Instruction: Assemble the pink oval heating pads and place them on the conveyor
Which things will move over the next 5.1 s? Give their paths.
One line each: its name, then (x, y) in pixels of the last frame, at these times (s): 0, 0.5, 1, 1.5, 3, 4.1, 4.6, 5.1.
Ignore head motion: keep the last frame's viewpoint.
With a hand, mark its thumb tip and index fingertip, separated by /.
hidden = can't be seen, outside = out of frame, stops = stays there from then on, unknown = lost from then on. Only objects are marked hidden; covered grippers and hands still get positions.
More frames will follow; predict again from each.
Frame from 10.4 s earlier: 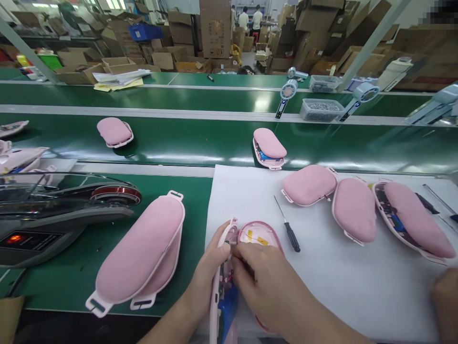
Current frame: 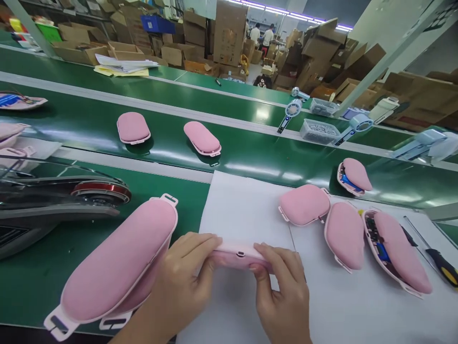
pink oval heating pad: (239, 256) (218, 265) (211, 271) (242, 264) (247, 273) (281, 147) (291, 159) (291, 159)
pink oval heating pad: (202, 138) (202, 138) (202, 138) (202, 138) (202, 138) (202, 138) (228, 141) (199, 311)
left hand: (212, 251)/(223, 241) (202, 270)/(222, 250) (199, 279)/(219, 268) (226, 267)/(235, 253) (226, 259)/(234, 251) unknown
right hand: (264, 261)/(255, 248) (215, 271)/(209, 255) (219, 269)/(205, 270) (258, 273)/(253, 256) (278, 275)/(263, 258) (286, 150)/(289, 152) (230, 149)/(235, 143) (225, 311)/(221, 279)

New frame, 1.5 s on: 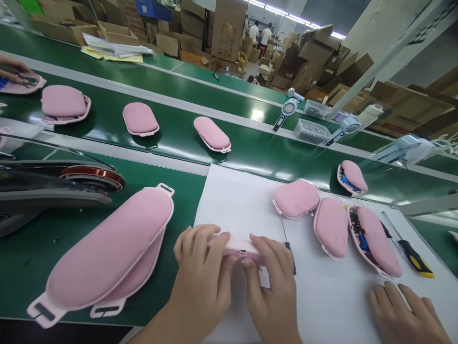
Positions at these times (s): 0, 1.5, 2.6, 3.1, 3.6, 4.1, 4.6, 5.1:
pink oval heating pad: (240, 248) (245, 255) (278, 140) (288, 152) stops
pink oval heating pad: (212, 134) (212, 134) (212, 134) (227, 133) (200, 288) (222, 277) (219, 275) (217, 272)
right hand: (253, 258)/(249, 243) (273, 259)/(259, 245) (282, 145)/(284, 147) (227, 142)/(232, 137) (221, 293)/(217, 265) (244, 272)/(235, 245) (237, 247)/(224, 254) (230, 238)/(228, 239)

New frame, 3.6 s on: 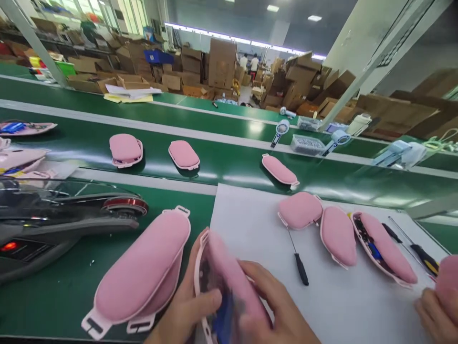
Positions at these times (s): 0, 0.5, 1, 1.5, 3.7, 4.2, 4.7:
pink oval heating pad: (225, 291) (233, 289) (232, 290) (232, 289) (232, 291) (231, 291) (235, 287)
right hand: (241, 301)/(235, 277) (260, 283)/(249, 258) (250, 260)/(240, 267) (244, 252)/(242, 252) (236, 281)/(243, 293) (238, 281)/(246, 291) (245, 278)/(243, 285)

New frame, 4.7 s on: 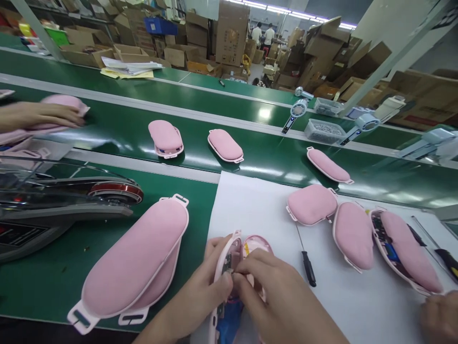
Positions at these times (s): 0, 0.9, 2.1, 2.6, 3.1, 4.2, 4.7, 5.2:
pink oval heating pad: (235, 287) (232, 316) (236, 310) (234, 313) (230, 318) (228, 314) (227, 313) (231, 308)
small black-handled screwdriver: (307, 264) (307, 264) (320, 320) (322, 342) (273, 315) (257, 320) (265, 307) (260, 325)
left hand: (229, 267)/(238, 235) (217, 275)/(210, 242) (220, 280)/(213, 243) (221, 281)/(219, 243) (223, 281)/(218, 243) (220, 281)/(222, 243) (220, 283)/(220, 245) (219, 282)/(218, 243)
right hand: (247, 277)/(243, 284) (256, 313)/(254, 268) (320, 322)/(310, 320) (295, 329)/(298, 332) (262, 310)/(264, 311) (247, 308)/(248, 311) (256, 303)/(258, 303) (250, 319)/(252, 321)

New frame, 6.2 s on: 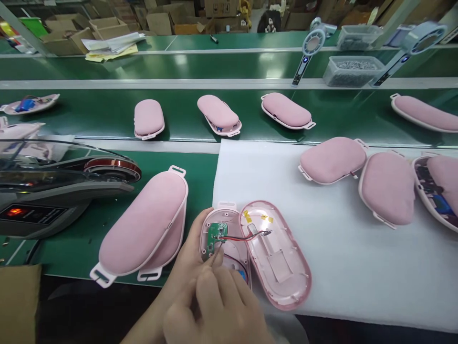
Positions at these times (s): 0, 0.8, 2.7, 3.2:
pink oval heating pad: (245, 260) (244, 266) (226, 284) (235, 302)
small black-handled screwdriver: (210, 269) (244, 292) (333, 198) (333, 198)
left hand: (230, 241)/(216, 210) (225, 240)/(214, 210) (216, 238)/(223, 264) (213, 252)/(229, 238)
right hand: (211, 279)/(194, 296) (248, 299)/(239, 300) (249, 311)/(252, 277) (250, 311)/(260, 257)

